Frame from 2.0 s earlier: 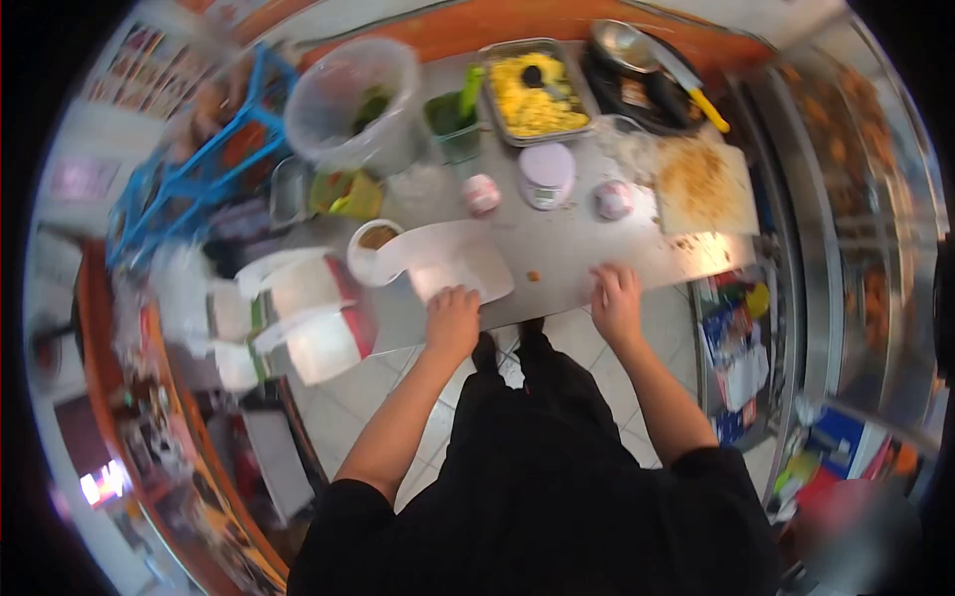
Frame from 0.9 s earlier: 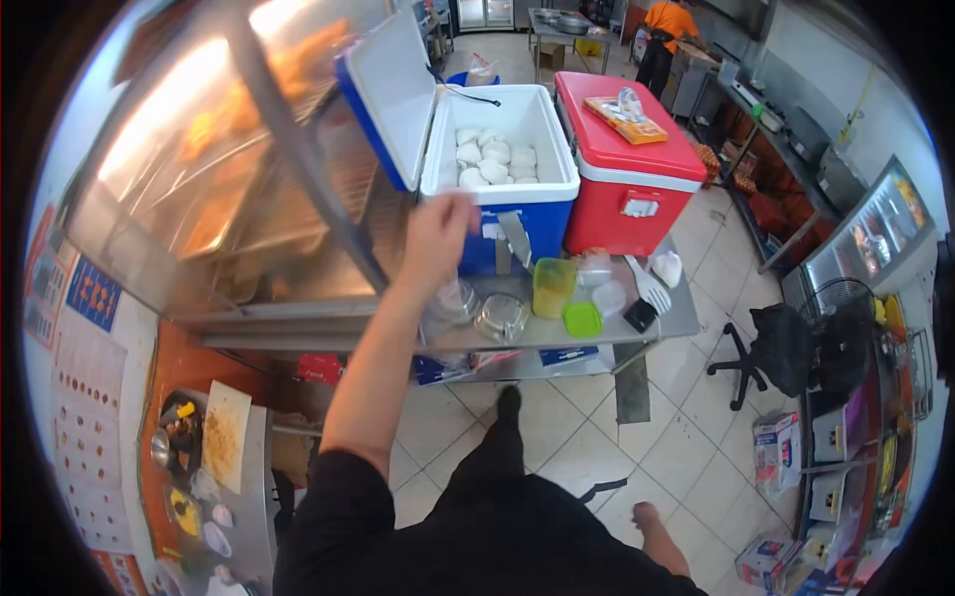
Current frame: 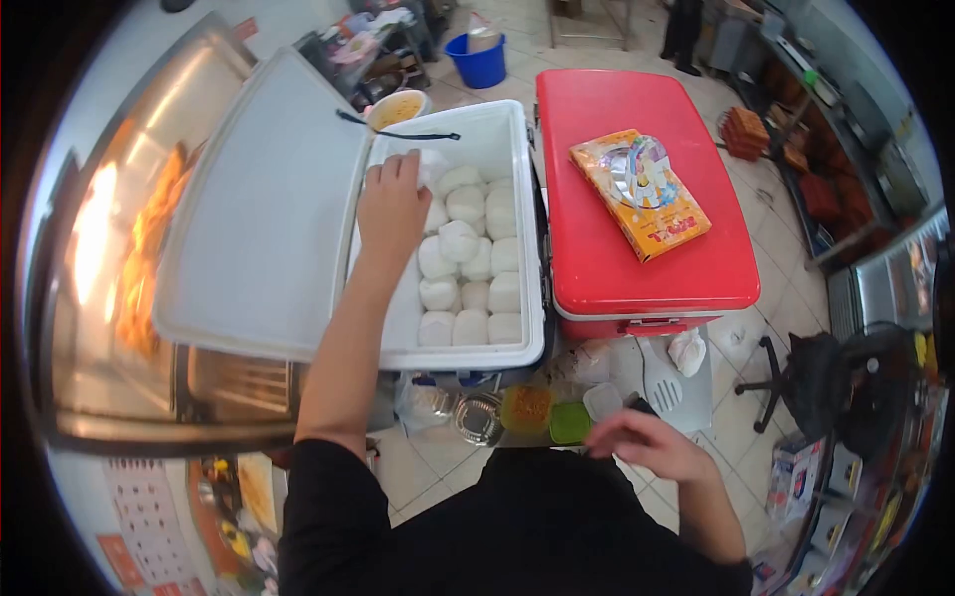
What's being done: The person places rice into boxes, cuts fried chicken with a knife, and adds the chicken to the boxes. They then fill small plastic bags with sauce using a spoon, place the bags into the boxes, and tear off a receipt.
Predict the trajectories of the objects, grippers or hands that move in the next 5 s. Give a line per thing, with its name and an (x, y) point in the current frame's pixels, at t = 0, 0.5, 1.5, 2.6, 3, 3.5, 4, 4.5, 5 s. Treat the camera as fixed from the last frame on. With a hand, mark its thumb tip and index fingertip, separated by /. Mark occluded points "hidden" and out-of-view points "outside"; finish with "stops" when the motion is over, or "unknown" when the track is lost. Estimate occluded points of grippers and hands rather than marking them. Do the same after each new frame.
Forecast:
wrapped white rice ball: (413, 176) (661, 389) (662, 466) (670, 445) (613, 430) (602, 467) (570, 521) (544, 560) outside
wrapped white rice ball: hidden hidden (441, 192) (640, 439) (586, 434) (571, 431) (546, 489) (524, 533) outside
wrapped white rice ball: hidden hidden hidden (442, 269) (447, 274) (610, 412) (567, 472) (528, 518) outside
wrapped white rice ball: hidden hidden hidden hidden hidden hidden (457, 205) outside outside
left hand: (421, 194)/(416, 161) (541, 390)/(569, 349) (456, 191)/(430, 171) (441, 273)/(437, 228) (438, 304)/(430, 247) (562, 386)/(576, 337) (470, 221)/(471, 184) outside/(364, 585) outside
right hand: (616, 447)/(593, 430) (676, 358)/(637, 338) (668, 468)/(678, 416) (690, 455)/(678, 404) (648, 413)/(610, 399) (634, 408)/(587, 399) (641, 446)/(600, 433) (526, 510)/(502, 512) outside

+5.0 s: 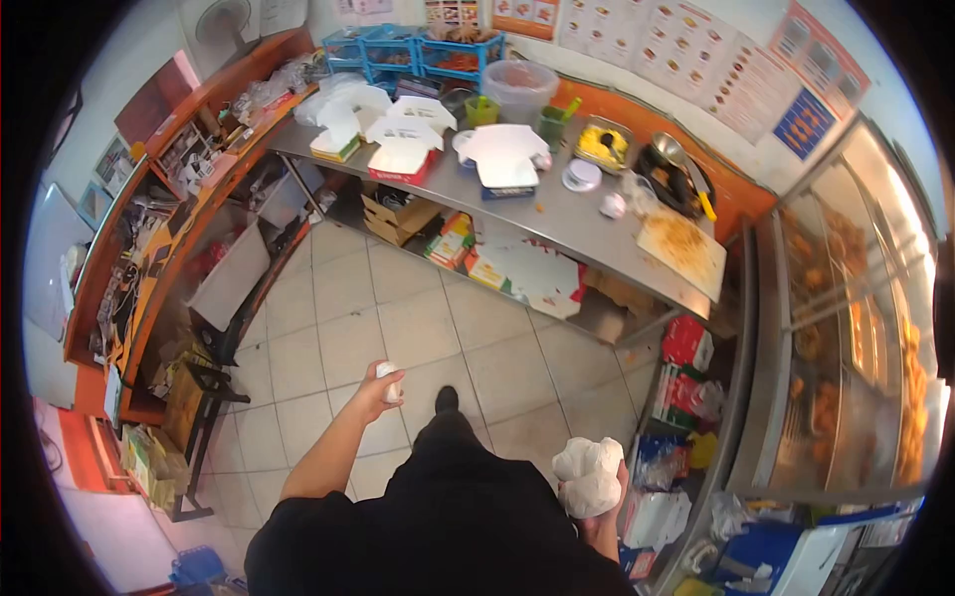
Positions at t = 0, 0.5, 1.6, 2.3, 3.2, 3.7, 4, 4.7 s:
wrapped white rice ball: (591, 493) (533, 277) (414, 92) (416, 121) (416, 78) hidden hidden hidden
wrapped white rice ball: (576, 462) (518, 273) (446, 110) (486, 161) (490, 169) stops
wrapped white rice ball: (604, 457) (544, 261) (457, 102) (495, 153) (516, 168) (594, 341) (683, 475) (794, 581)
wrapped white rice ball: (389, 381) (401, 180) (395, 159) stops
left hand: (403, 372)/(388, 358) (410, 187)/(395, 163) (408, 106)/(427, 106) (403, 129)/(423, 129) (430, 96)/(432, 102) (506, 194)/(506, 186) (565, 251)/(576, 245) (774, 422)/(775, 419)
right hand: (627, 454)/(597, 442) (564, 254)/(536, 253) (464, 93)/(464, 102) (488, 148)/(488, 159) (510, 162)/(522, 166) (617, 354)/(616, 348) (684, 473)/(698, 487) (793, 579)/(802, 579)

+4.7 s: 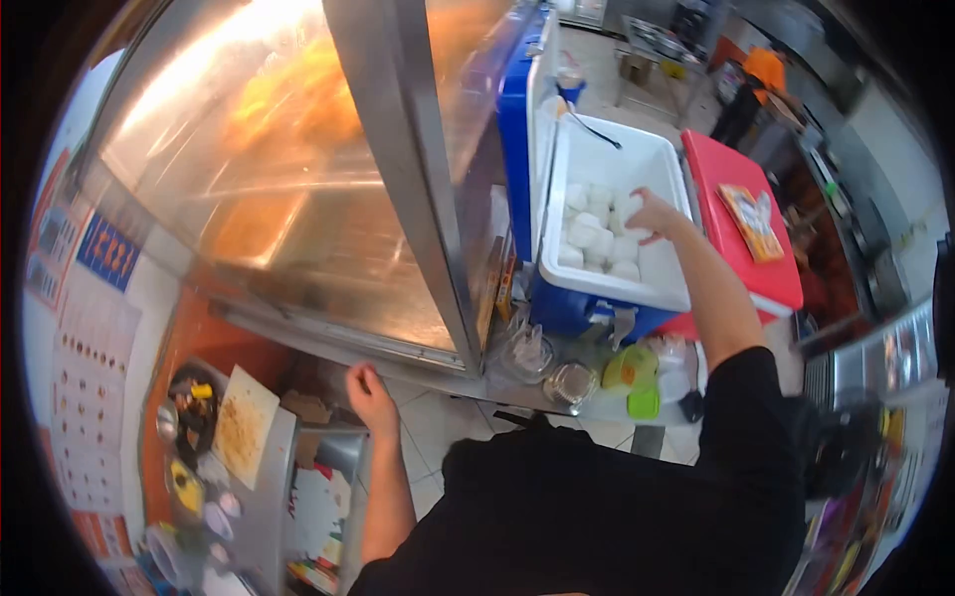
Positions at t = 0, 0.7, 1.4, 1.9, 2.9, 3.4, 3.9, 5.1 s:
blue and white cooler lid: (527, 127) (636, 217) (647, 243) (656, 268) stops
sliding glass warmer door: (328, 194) (370, 232) (229, 197) stops
clear plastic bag: hidden hidden (217, 470) (266, 411) (453, 214) (253, 514) outside (436, 261)
fried chicken piece: hidden hidden hidden hidden hidden (263, 520) outside hidden
left hand: (370, 369)/(369, 361) (396, 285)/(339, 259) (202, 467)/(201, 466) (251, 447)/(247, 438) (249, 420)/(252, 413) (265, 577)/(267, 574) outside (277, 492)/(283, 492)
right hand: (628, 223)/(632, 192) (634, 198)/(630, 190) (281, 443)/(292, 437) (263, 406)/(261, 397) (437, 201)/(437, 194) (245, 510)/(256, 513) outside (432, 270)/(436, 252)

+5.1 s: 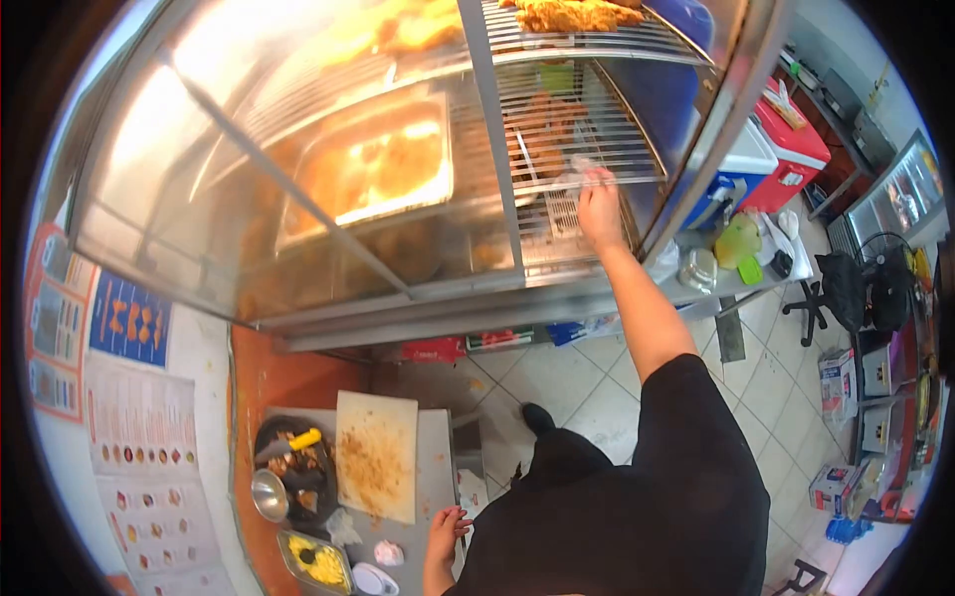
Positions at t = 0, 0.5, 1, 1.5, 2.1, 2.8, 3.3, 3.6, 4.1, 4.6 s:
sliding glass warmer door: (395, 164) (395, 164) (395, 164) (395, 164) (395, 164) (395, 164) (395, 164) (395, 164) (366, 97) (376, 251)
clear plastic bag: (588, 174) (563, 136) (590, 161) (461, 516) outside outside (856, 198) outside outside (586, 272)
fried chicken piece: hidden (550, 135) (590, 141) (442, 515) outside hidden hidden hidden hidden hidden
fried chicken fillet: hidden hidden hidden hidden hidden hidden hidden outside outside (549, 249)
left hand: (454, 507)/(458, 506) (424, 502)/(430, 502) (434, 515)/(440, 515) outside outside outside (401, 572)/(400, 569) (455, 424)/(459, 409) (467, 218)/(442, 178) (557, 223)/(519, 173)
right hand: (587, 184)/(585, 167) (558, 139)/(560, 120) (589, 140)/(593, 133) (457, 519)/(435, 501) outside outside (797, 211)/(880, 147) outside outside (579, 227)/(526, 194)

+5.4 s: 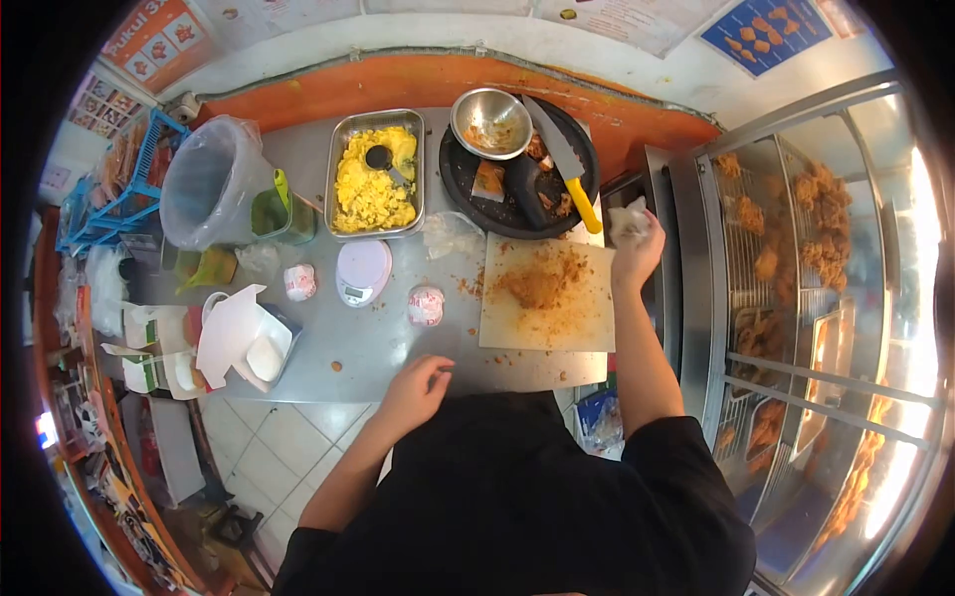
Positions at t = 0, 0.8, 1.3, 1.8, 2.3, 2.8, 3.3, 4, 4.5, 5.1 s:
fried chicken fillet: (534, 286) (548, 306) (542, 312) (542, 312) (542, 312) (542, 312) (542, 312) (543, 316) (549, 302) (427, 299)
yellow-handled knife: (564, 164) (598, 248) (566, 307) (565, 309) (560, 316) (561, 334) (585, 329) (568, 348) (552, 359) (488, 346)
left hand: (448, 374)/(449, 363) (541, 321)/(535, 299) (525, 312)/(524, 277) (537, 298)/(525, 271) (532, 302)/(515, 278) (534, 329)/(513, 300) (533, 347)/(555, 296) (539, 337)/(573, 295) (552, 327)/(570, 279) (447, 340)/(409, 283)
right hand: (633, 222)/(639, 204) (640, 312)/(633, 293) (594, 320)/(603, 324) (591, 323)/(601, 330) (585, 327)/(594, 333) (589, 344)/(596, 349) (615, 366)/(609, 375) (579, 386)/(567, 393) (569, 367)/(554, 381) (518, 343)/(521, 364)

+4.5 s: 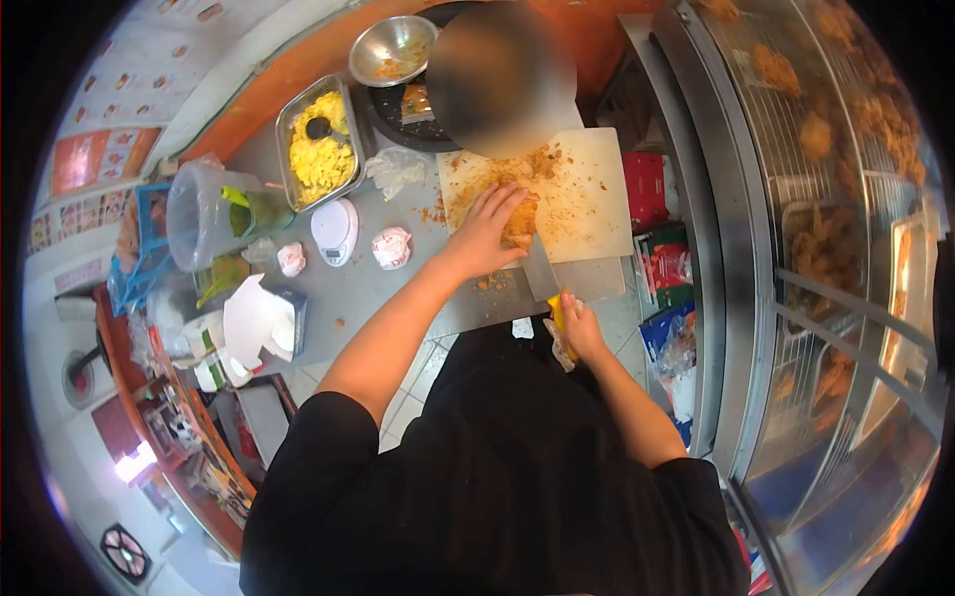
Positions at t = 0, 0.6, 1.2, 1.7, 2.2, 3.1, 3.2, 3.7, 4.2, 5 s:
white and blue takeout box: (266, 322) (266, 322) (266, 322) (266, 322) (272, 326) (279, 339) stops
clear plastic bag: hidden hidden hidden hidden hidden (264, 158) (218, 246) (150, 448) (142, 436) (160, 411)
fried chicken fillet: (518, 218) (357, 255) (281, 309) (280, 328) stops
yellow-handled knife: (545, 283) (426, 286) (413, 281) (483, 215) (426, 244) stops
left hand: (523, 248)/(526, 187) (364, 294)/(304, 254) (285, 324)/(256, 308) (373, 464)/(382, 446) (273, 348)/(278, 354) (278, 375)/(286, 375) (308, 400)/(317, 398) (347, 436)/(354, 436) (283, 418)/(288, 419) (144, 318)/(145, 311)
right hand: (564, 290)/(555, 308) (453, 279)/(474, 300) (452, 312)/(465, 332) (494, 231)/(508, 217) (327, 134)/(323, 118) (246, 149)/(261, 138) (207, 239)/(214, 226) (148, 473)/(145, 450) (140, 457)/(138, 442) (152, 414)/(160, 398)

